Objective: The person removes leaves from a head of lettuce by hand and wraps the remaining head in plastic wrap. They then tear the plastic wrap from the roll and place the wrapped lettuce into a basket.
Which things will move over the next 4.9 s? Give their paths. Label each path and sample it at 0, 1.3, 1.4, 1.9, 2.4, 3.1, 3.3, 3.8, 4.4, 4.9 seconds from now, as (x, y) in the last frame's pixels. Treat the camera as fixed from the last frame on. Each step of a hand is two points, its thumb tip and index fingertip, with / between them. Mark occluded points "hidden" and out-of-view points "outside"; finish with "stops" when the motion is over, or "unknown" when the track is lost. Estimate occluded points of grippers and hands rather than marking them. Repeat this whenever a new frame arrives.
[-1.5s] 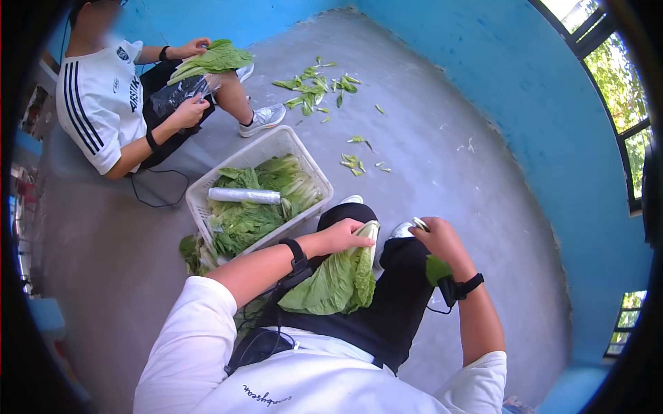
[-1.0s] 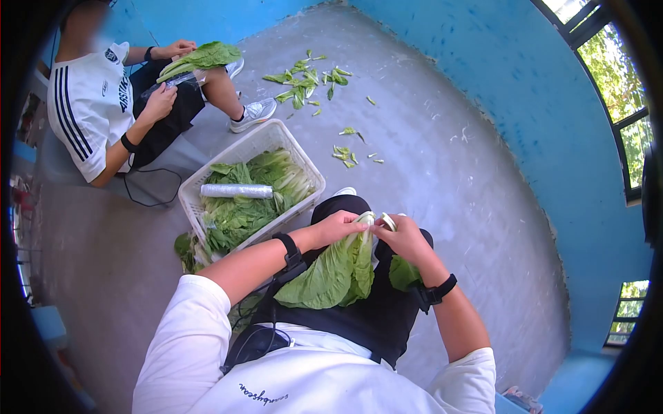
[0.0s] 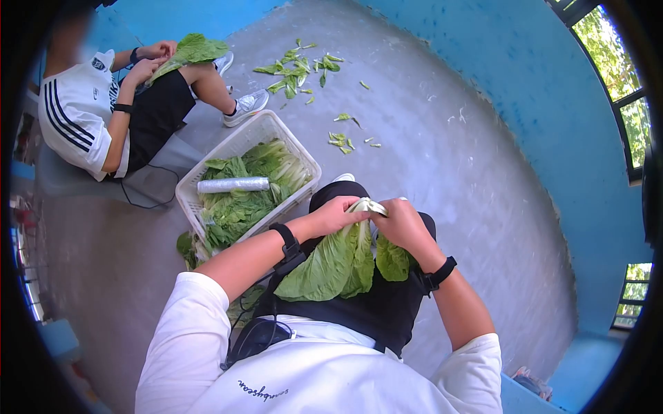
lettuce head with pale core: (337, 259) (333, 262) (333, 260) (347, 258) (391, 276) (379, 287) (380, 297) (356, 308) (388, 291) (394, 276)
bunch of lettuce leaves: (391, 250) (442, 241) (432, 242) (428, 282) (435, 273) (420, 285) (419, 291) (438, 288) (425, 292) (426, 292)
left hand: (370, 215)/(372, 214) (367, 220)/(367, 221) (367, 218)/(369, 219) (349, 201)/(374, 204) (412, 269)/(404, 236) (403, 286)/(395, 271) (407, 294)/(403, 275) (390, 302)/(389, 283) (405, 277)/(409, 262) (403, 279)/(411, 259)
right hand: (374, 215)/(379, 215) (423, 215)/(428, 222) (420, 218)/(422, 225) (431, 256)/(425, 265) (425, 259)/(425, 253) (406, 284)/(412, 267) (409, 284)/(415, 265) (434, 276)/(433, 263) (403, 291)/(418, 273) (412, 285)/(416, 266)

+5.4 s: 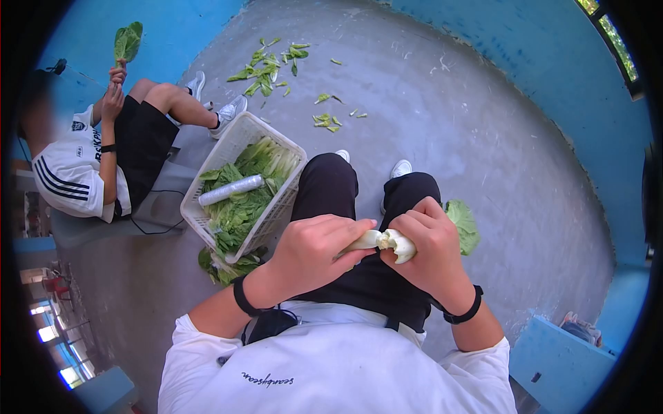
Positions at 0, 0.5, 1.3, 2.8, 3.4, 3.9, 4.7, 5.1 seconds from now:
lettuce head with pale core: (357, 241) (318, 226) (361, 247) (332, 232) (323, 241) (339, 243) (347, 233) (340, 227)
bunch of lettuce leaves: (420, 240) (446, 230) (407, 247) (405, 250) (392, 247) (389, 253) (395, 249) (424, 243)
left hand: (366, 252)/(372, 224) (325, 217)/(344, 196) (367, 246)/(367, 216) (345, 223)/(360, 204) (324, 209)/(360, 192) (358, 237)/(364, 215) (354, 242)/(364, 216) (335, 232)/(346, 214)
right hand: (392, 244)/(397, 233) (439, 218)/(443, 205) (378, 241)/(396, 228) (393, 226)/(395, 226) (380, 233)/(393, 226) (356, 250)/(367, 223) (372, 241)/(375, 224) (407, 241)/(413, 234)

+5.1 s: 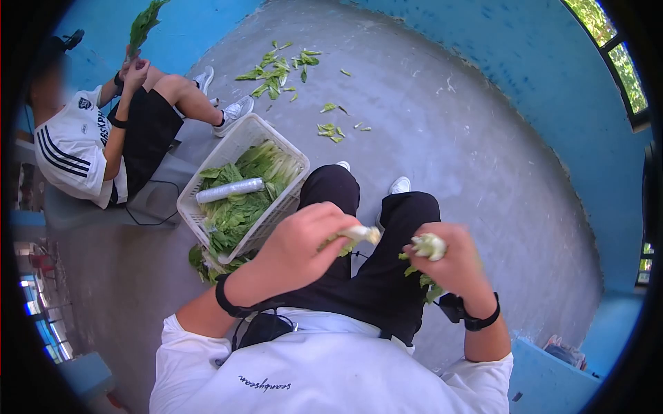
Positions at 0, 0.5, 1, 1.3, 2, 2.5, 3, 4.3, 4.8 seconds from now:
lettuce head with pale core: (350, 238) (335, 235) (356, 241) (351, 241) (341, 229) (360, 235) (369, 238) (355, 277) (343, 162)
bunch of lettuce leaves: (427, 259) (408, 259) (394, 264) (397, 263) (416, 263) (404, 252) (401, 252) (440, 258) (443, 255)
left hand: (345, 243)/(357, 226) (343, 222)/(358, 214) (371, 256)/(367, 240) (359, 248)/(362, 233) (345, 219)/(357, 220) (365, 229)/(365, 219) (369, 240)/(371, 227) (364, 283)/(356, 286) (387, 187)/(378, 150)
right hand: (411, 256)/(417, 250) (402, 245)/(409, 243) (370, 248)/(380, 235) (375, 250)/(380, 236) (414, 243)/(417, 237) (401, 221)/(403, 217) (374, 246)/(385, 227) (412, 277)/(400, 267) (437, 229)/(436, 231)

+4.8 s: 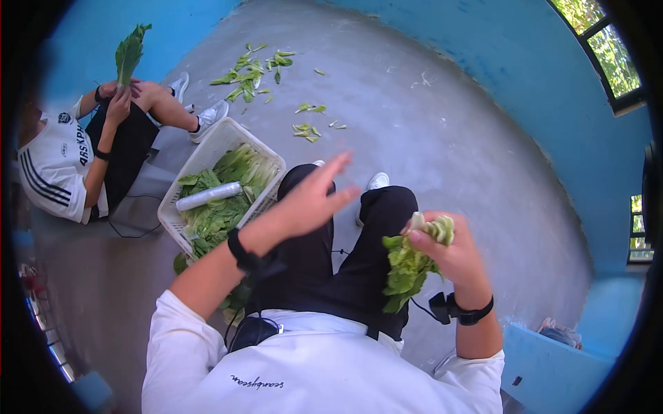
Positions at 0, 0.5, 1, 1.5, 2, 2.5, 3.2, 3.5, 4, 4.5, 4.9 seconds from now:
lettuce head with pale core: (308, 126) (304, 91) stops
bunch of lettuce leaves: (414, 257) (377, 250) (389, 237) (399, 227) (393, 249) (374, 224) (419, 240) (417, 235) (427, 254) (398, 204) (398, 197)
left hand: (356, 191)/(347, 153) (375, 230)/(369, 175) (390, 226)/(387, 170) (402, 237)/(383, 174) (406, 262)/(408, 232) (390, 243)/(386, 223) (373, 252)/(384, 211) (357, 246)/(376, 223) (209, 175)/(216, 164) (211, 208)/(203, 196) (223, 197)/(221, 182)
right hand: (407, 232)/(406, 233) (368, 217)/(367, 213) (382, 202)/(379, 198) (403, 187)/(403, 185) (392, 221)/(400, 201) (387, 219)/(407, 192) (471, 173)/(467, 175) (492, 182)/(484, 185) (492, 184)/(483, 190) (453, 134)/(451, 145) (447, 126)/(449, 139)

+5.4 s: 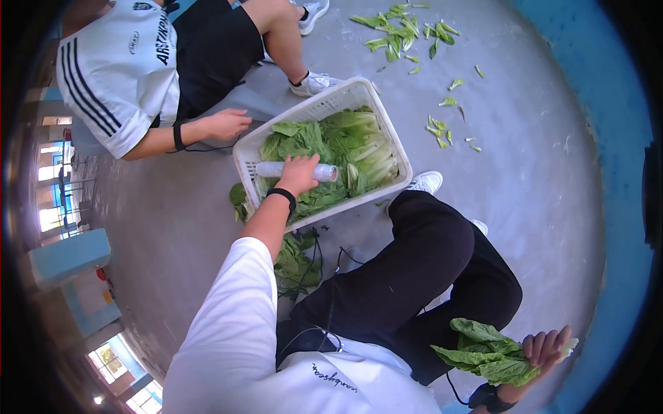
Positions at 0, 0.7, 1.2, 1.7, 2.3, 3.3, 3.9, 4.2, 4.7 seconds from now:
bunch of lettuce leaves: (497, 354) (463, 412) (435, 413) (446, 391) outside (463, 411) (443, 403) outside (443, 413)
roll of plastic wrap: (296, 171) (328, 243) (382, 322) (404, 349) (397, 342) (383, 360) (385, 361) (392, 344) (381, 349)
left hand: (315, 183)/(314, 160) (313, 226)/(338, 193) (413, 360)/(416, 285) (428, 370)/(444, 324) (419, 372)/(434, 321) (389, 380)/(420, 345) (374, 370)/(414, 344) (391, 327)/(420, 307) (349, 328)/(412, 316)
right hand: (562, 349)/(559, 345) (514, 408)/(517, 395) (446, 391)/(455, 393) (449, 361)/(458, 356) (430, 411)/(439, 409) (475, 396)/(482, 384) (424, 391)/(430, 386) (436, 406)/(441, 400) (418, 408)/(425, 389)

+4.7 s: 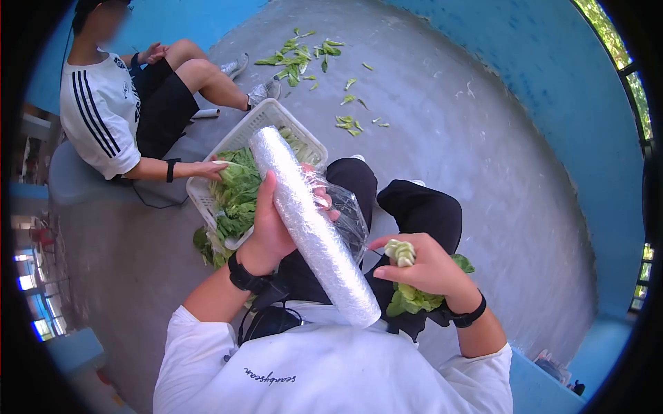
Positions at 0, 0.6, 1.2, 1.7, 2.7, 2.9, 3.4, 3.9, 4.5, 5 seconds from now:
bunch of lettuce leaves: (412, 277) (424, 276) (417, 274) (443, 295) (459, 305) (464, 300) (452, 268) stops
roll of plastic wrap: (313, 226) (316, 222) (321, 210) (315, 219) (331, 235) (339, 236) (377, 269) (383, 274) (362, 248) (345, 245)
left hand: (260, 168)/(306, 169) (274, 167)/(320, 173) (286, 166)/(326, 169) (309, 185)/(325, 183) (322, 204)/(350, 198) (339, 214)/(353, 195) (383, 284)/(399, 238) (382, 289)/(404, 261) (373, 242)/(374, 211) (356, 221)/(359, 213)
right hand: (377, 273)/(375, 257) (403, 275)/(403, 271) (389, 275)/(390, 270) (418, 291)/(418, 285) (445, 291)/(447, 289) (450, 284)/(451, 279) (427, 260)/(421, 229) (424, 272)/(411, 240) (432, 267)/(438, 258) (432, 266)/(442, 262)

